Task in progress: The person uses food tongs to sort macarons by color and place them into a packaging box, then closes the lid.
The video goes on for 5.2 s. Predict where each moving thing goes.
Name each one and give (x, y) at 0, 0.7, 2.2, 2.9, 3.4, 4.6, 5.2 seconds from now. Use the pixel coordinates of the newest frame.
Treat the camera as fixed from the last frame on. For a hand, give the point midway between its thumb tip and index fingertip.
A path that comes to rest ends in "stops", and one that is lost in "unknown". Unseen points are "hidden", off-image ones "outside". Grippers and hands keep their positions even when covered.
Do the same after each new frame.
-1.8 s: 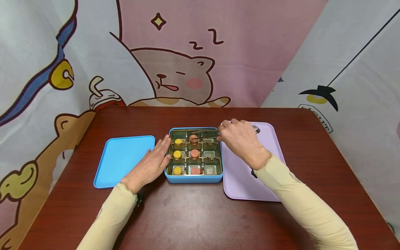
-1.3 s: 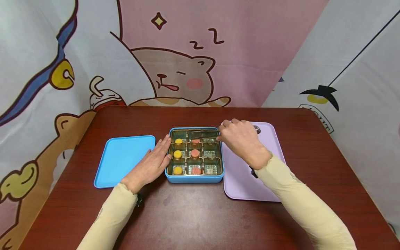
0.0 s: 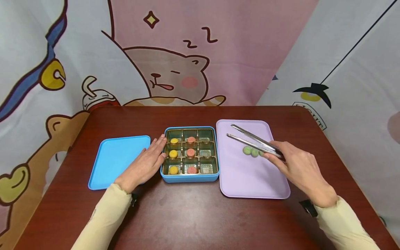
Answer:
metal food tongs: (264, 144) (293, 150) (299, 162) (298, 161) (298, 161) (298, 161) (295, 159)
right hand: (273, 152) (298, 155) (307, 167) stops

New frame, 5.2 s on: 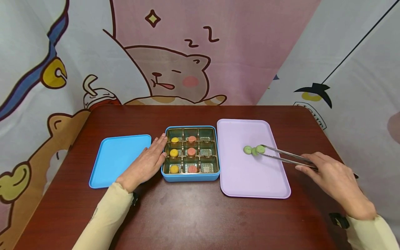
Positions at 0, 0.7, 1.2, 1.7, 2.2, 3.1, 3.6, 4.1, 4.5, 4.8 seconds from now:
metal food tongs: (296, 159) (289, 159) (282, 159) (273, 159) (264, 160) (254, 162) (250, 163) (245, 163) (242, 162) (240, 162)
green macaron: (261, 149) (254, 150) (246, 151) (236, 153) (227, 155) (216, 160) (213, 162) (209, 164) stops
right hand: (306, 165) (299, 165) (292, 165) (280, 164) (273, 164) (262, 164) (257, 164) (252, 164) (250, 164) (248, 163)

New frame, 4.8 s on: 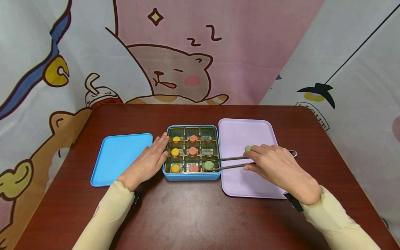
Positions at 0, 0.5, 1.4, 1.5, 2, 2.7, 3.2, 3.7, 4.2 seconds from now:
metal food tongs: (242, 162) (243, 161) (267, 160) (270, 160) (281, 157) (290, 159) stops
right hand: (250, 163) (252, 164) (274, 164) (276, 164) (289, 163) (301, 166) stops

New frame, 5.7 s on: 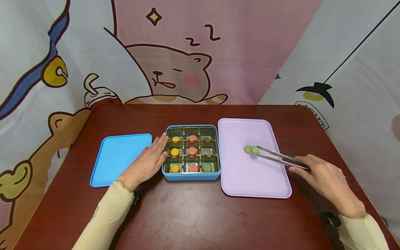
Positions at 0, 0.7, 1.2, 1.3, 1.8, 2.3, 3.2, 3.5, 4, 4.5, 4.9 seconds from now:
metal food tongs: (288, 160) (281, 159) (272, 157) (270, 156) (261, 153) (253, 151) (243, 148) (240, 147) (235, 145) (231, 145) (238, 146)
green macaron: (255, 150) (248, 149) (237, 148) (235, 148) (225, 147) (218, 147) (209, 147) (208, 148) stops
right hand: (299, 167) (291, 164) (282, 162) (280, 162) (270, 157) (262, 155) (250, 151) (248, 150) (245, 149) (242, 149) (246, 148)

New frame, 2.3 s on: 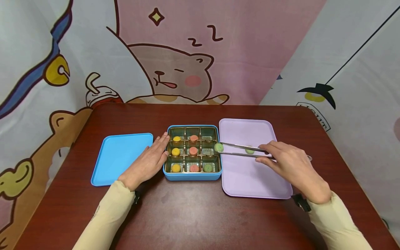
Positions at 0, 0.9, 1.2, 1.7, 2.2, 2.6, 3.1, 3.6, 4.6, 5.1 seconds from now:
metal food tongs: (254, 152) (244, 148) (241, 148) (236, 146) (232, 145) (239, 146) (253, 149) (269, 151) (282, 153) (283, 153)
green macaron: (219, 147) (210, 148) (209, 148) stops
right hand: (264, 156) (251, 152) (249, 150) (246, 149) (243, 149) (248, 149) (261, 153) (279, 155) (291, 157) (294, 157)

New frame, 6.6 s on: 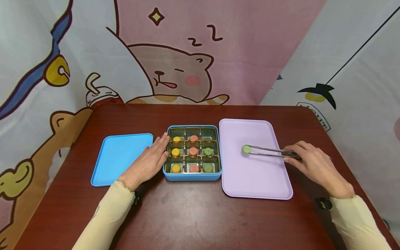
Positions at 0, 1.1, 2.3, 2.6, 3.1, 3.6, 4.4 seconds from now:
metal food tongs: (281, 153) (262, 144) (247, 136) (244, 135) (240, 134) (238, 134) (244, 135)
green macaron: (246, 149) (227, 139) (212, 133) (210, 133) (208, 134) (207, 135) (207, 140)
right hand: (290, 157) (272, 147) (253, 138) (250, 137) (248, 136) (246, 135) (253, 138)

